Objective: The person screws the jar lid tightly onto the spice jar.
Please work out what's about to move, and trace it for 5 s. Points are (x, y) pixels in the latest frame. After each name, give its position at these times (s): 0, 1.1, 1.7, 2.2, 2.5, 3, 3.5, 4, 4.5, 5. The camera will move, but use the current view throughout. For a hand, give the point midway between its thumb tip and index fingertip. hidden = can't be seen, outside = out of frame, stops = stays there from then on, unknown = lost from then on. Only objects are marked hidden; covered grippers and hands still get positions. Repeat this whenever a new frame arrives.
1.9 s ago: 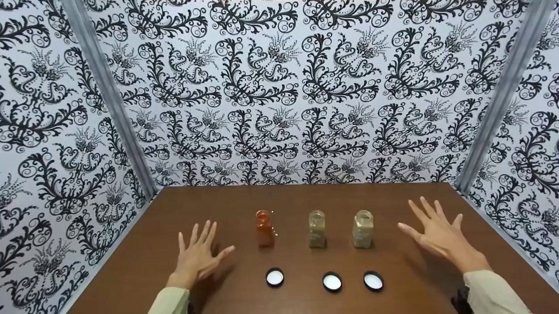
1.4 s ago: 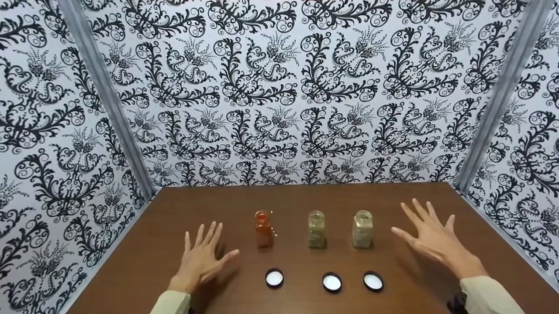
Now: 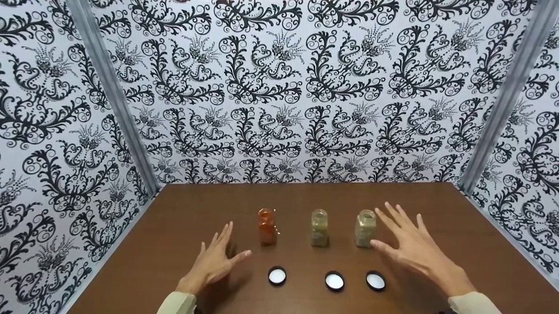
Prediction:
left hand: (243, 238) (256, 237) (257, 236) (259, 231) (261, 230) (267, 224) stops
right hand: (376, 228) (332, 243) (317, 248) (301, 253) (295, 255) (283, 254) (275, 265) (274, 276) (273, 283) (271, 278)

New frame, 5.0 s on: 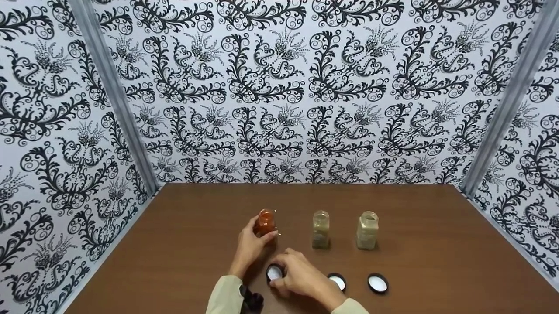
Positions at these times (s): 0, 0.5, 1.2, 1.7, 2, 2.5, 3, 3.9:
black jar lid with white liner: (275, 273) (274, 263) (268, 246) (263, 231) (259, 228) (260, 220) (265, 212) (265, 212)
right hand: (271, 280) (275, 267) (267, 249) (262, 233) (257, 230) (260, 221) (265, 214) (267, 214)

